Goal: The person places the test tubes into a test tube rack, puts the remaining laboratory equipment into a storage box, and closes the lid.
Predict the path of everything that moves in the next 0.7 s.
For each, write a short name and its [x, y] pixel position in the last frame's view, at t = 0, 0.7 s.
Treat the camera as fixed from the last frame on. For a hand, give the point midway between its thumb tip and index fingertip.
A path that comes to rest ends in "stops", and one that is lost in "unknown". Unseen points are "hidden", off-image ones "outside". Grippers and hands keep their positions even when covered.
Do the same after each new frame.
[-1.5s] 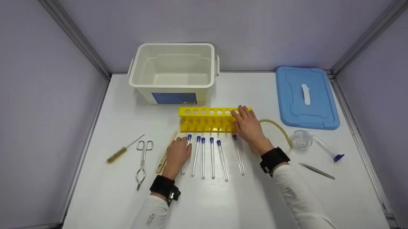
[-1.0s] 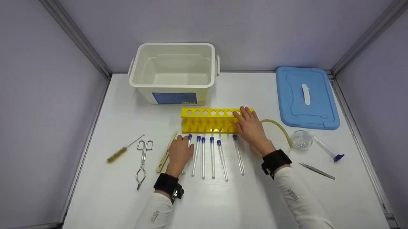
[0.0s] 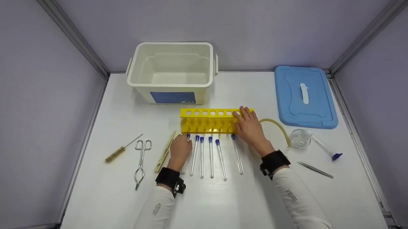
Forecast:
clear test tube with blue cap: [186, 153] [185, 139]

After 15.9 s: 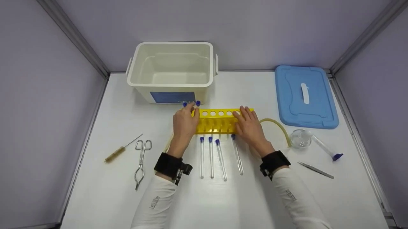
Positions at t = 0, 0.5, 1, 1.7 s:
left hand: [198, 105] [197, 108] [200, 118] [200, 133]

